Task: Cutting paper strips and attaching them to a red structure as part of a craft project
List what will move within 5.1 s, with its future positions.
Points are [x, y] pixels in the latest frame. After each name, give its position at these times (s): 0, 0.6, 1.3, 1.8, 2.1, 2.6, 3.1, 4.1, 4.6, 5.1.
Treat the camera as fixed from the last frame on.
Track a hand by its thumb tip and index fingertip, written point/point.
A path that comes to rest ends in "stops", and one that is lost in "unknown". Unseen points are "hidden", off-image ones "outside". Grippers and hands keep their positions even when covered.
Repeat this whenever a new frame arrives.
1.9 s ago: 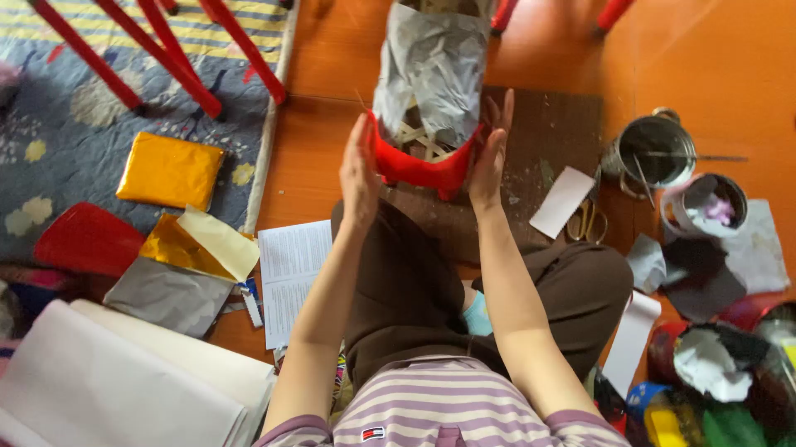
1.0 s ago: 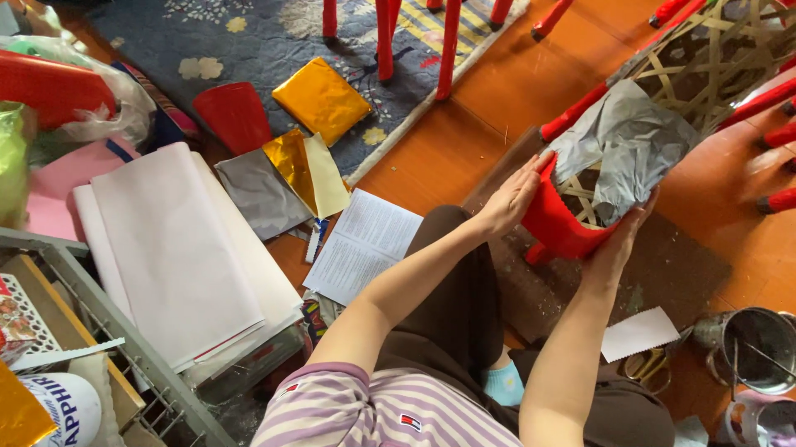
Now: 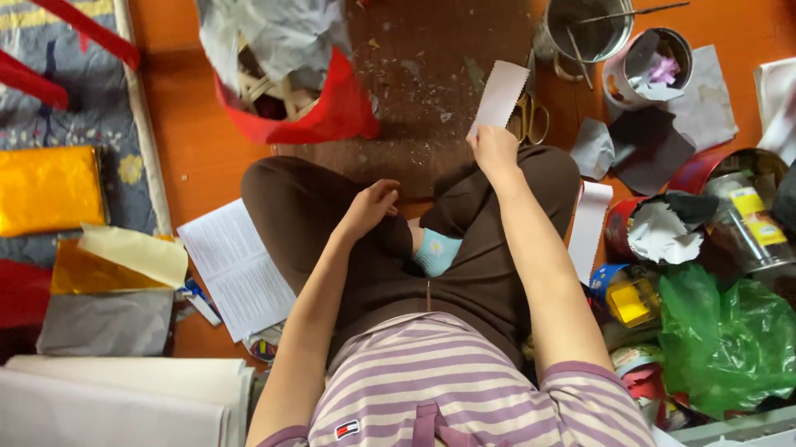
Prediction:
woven bamboo frame with red and grey paper: [280, 37] [280, 37] [295, 4] [305, 7] [304, 15] outside [295, 2] [310, 25] [310, 35] [301, 30]
left hand: [397, 191]/[402, 184] [299, 159]/[297, 156] [273, 102]/[263, 97] [280, 114]/[272, 111] [284, 152]/[277, 152] [400, 121]/[369, 45] [372, 76]/[343, 15] [309, 146]/[296, 120] [286, 111]/[280, 96] [262, 95]/[249, 83]
right hand: [469, 140]/[481, 144] [426, 154]/[428, 147] [366, 132]/[390, 95] [372, 129]/[391, 93] [373, 134]/[390, 98] [368, 142]/[376, 118] [365, 150]/[369, 136] [364, 144]/[367, 133] [371, 142]/[375, 132] [370, 143]/[374, 127]

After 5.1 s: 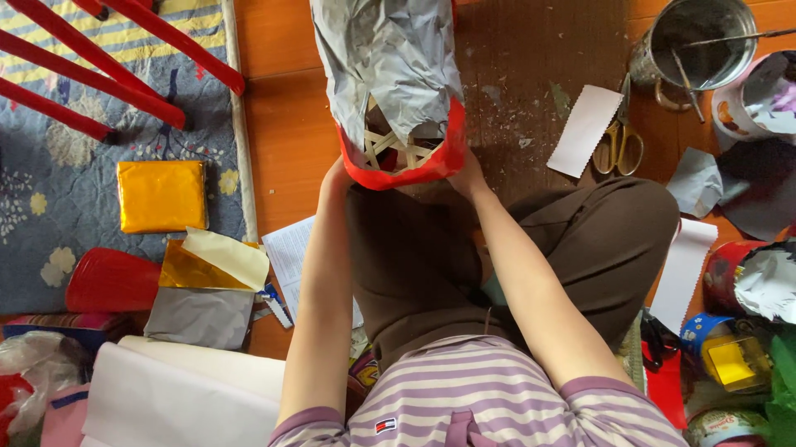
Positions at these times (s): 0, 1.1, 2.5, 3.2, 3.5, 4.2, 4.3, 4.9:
woven bamboo frame with red and grey paper: [388, 68] [360, 33] stops
long red and white paper strip: [683, 273] [683, 273] [500, 226] [461, 263] [468, 248] [475, 244] [471, 247] [429, 261]
gold-handled scissors: [619, 137] [619, 137] [619, 137] [619, 137] [619, 137] [619, 137] [619, 137] [601, 125]
left hand: [345, 127]/[334, 116] [460, 229]/[452, 227] [473, 176]/[458, 143] [451, 220]/[446, 177] [456, 224]/[436, 179] [484, 228]/[480, 184] [475, 215]/[482, 194] [425, 208]/[438, 196]
right hand: [438, 166]/[444, 151] [587, 181]/[593, 190] [498, 255]/[515, 220] [481, 231]/[480, 216] [497, 221]/[498, 201] [472, 225]/[470, 224] [459, 249]/[457, 238] [602, 138]/[613, 112]

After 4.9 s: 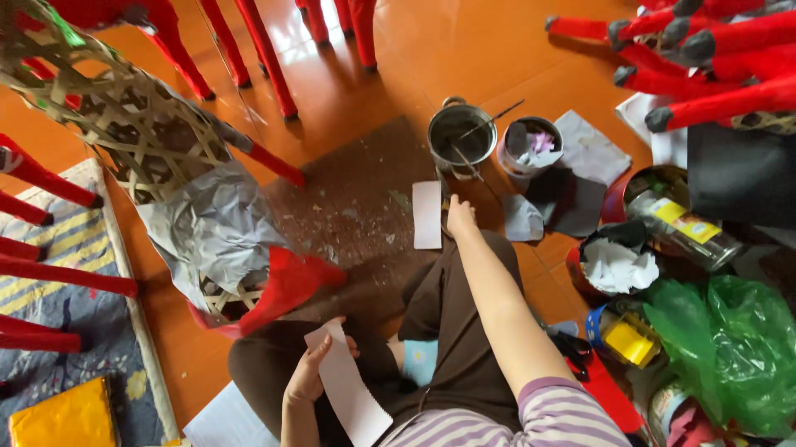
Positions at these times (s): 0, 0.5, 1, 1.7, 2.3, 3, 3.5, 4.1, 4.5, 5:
long red and white paper strip: [345, 382] [343, 389] [344, 368] [340, 381] [351, 386] [364, 357] [364, 357] [386, 325] [381, 349] [328, 423]
gold-handled scissors: [448, 211] [445, 208] [420, 338] [422, 401] [412, 397] [399, 383] [395, 386] [444, 319] [394, 419] outside
left hand: [329, 335]/[342, 318] [335, 341]/[353, 340] [341, 327]/[336, 324] [347, 341]/[334, 306] [368, 368]/[372, 342] [365, 349]/[365, 338] [375, 347]/[367, 342] [363, 328]/[378, 336] [347, 319]/[391, 321] [296, 375]/[309, 363]
right hand: [458, 217]/[456, 197] [445, 216]/[453, 201] [419, 357]/[407, 330] [450, 407]/[399, 366] [452, 377]/[388, 380] [421, 349]/[387, 377] [405, 375]/[394, 375] [422, 318]/[436, 287] [404, 406]/[386, 388] outside

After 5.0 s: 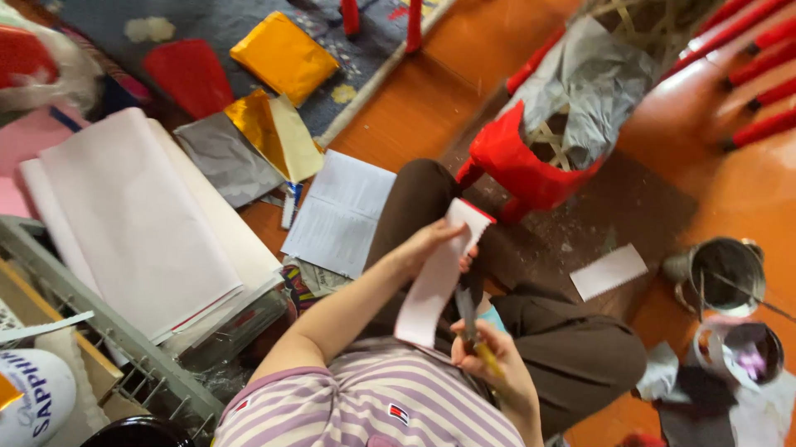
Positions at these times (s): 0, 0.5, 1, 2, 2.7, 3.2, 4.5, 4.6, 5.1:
long red and white paper strip: [439, 273] [426, 271] [450, 274] [495, 284] [507, 298] [550, 292] [535, 253] [536, 255] [526, 236]
gold-handled scissors: [474, 333] [480, 322] [479, 322] outside outside stops
thin glue brush: [701, 296] [701, 296] [701, 296] [701, 296] [701, 296] [701, 296] [683, 274] [681, 277] [614, 266]
left hand: [466, 227]/[471, 232] [456, 240]/[460, 243] [465, 275]/[465, 285] [519, 293]/[523, 300] [590, 277]/[567, 280] [521, 271]/[551, 255] [501, 252]/[497, 252] [502, 254]/[497, 255] [511, 255]/[504, 250]
right hand: [462, 359]/[454, 329] [508, 343]/[467, 307] [531, 338]/[464, 310] [599, 425]/outside [471, 322]/[479, 307] [571, 305]/[564, 315] [653, 293]/[650, 284] [650, 298]/[641, 288] [590, 285]/[596, 270]

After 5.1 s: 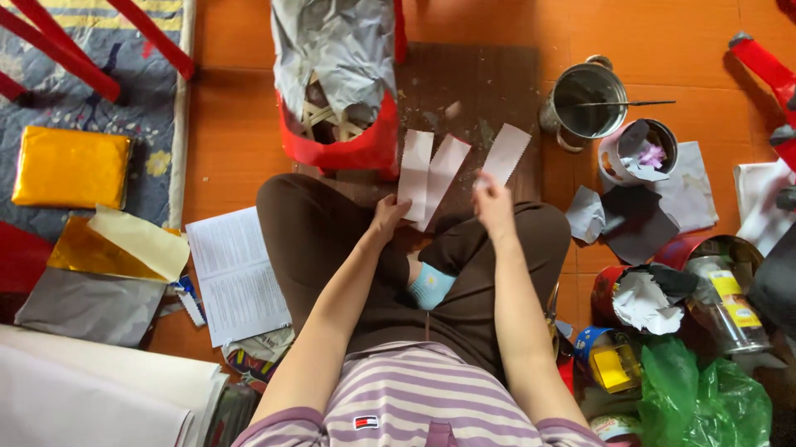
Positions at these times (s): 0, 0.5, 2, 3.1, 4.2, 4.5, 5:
long red and white paper strip: [414, 174] [409, 181] [405, 185] [398, 187] [423, 207] [382, 226] [317, 173]
thin glue brush: [483, 161] [401, 160] [410, 154] [512, 99] hidden hidden hidden
left hand: [412, 199]/[407, 197] [412, 213]/[410, 210] [399, 210]/[400, 213] [383, 228]/[397, 220] [415, 210]/[416, 204] [347, 237]/[345, 233] [226, 190]/[229, 187]
right hand: [479, 187]/[476, 172] [424, 195]/[418, 177] [418, 193]/[417, 179] [486, 152]/[494, 142] [433, 208]/[440, 167] [397, 230]/[401, 221] [387, 171]/[395, 170]

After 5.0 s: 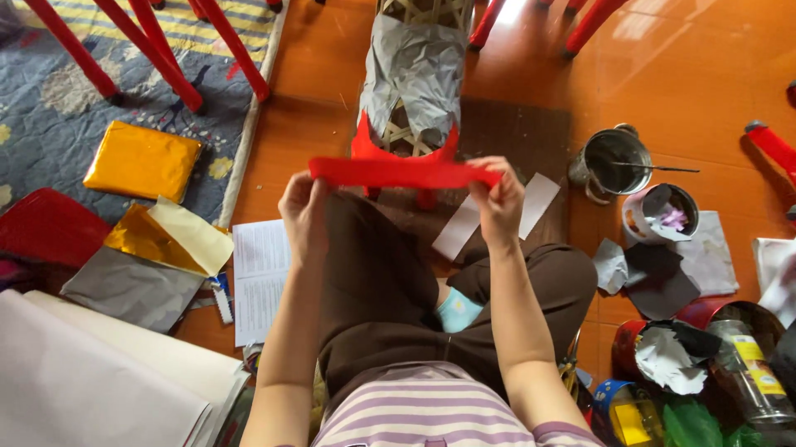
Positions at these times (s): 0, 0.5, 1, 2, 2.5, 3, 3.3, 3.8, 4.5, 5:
woven bamboo frame with red and grey paper: [414, 75] [414, 75] [414, 75] [414, 75] [421, 75] [421, 76] [418, 78] [421, 68] [426, 64] [426, 64]
long red and white paper strip: [404, 173] [407, 140] [412, 143] [414, 146] [407, 145] [411, 143] [408, 145] [415, 140] [421, 134] [421, 134]
long red and white paper strip: [456, 227] [456, 227] [456, 227] [456, 227] [456, 227] [456, 227] [456, 227] [456, 227] [472, 211] [476, 205]
left hand: [323, 177]/[323, 176] [328, 137]/[332, 141] [347, 120]/[356, 130] [357, 147]/[345, 117] [393, 162]/[358, 123] [342, 139]/[341, 111] [359, 137]/[363, 107] [362, 146]/[355, 121] [453, 231]/[451, 222] [451, 238]/[442, 227]
right hand: [469, 176]/[474, 177] [472, 150]/[463, 157] [470, 139]/[456, 151] [465, 162]/[481, 125] [456, 154]/[461, 119] [473, 157]/[484, 124] [457, 153]/[458, 119] [464, 152]/[464, 117] [642, 202]/[612, 198] [632, 184]/[609, 164]

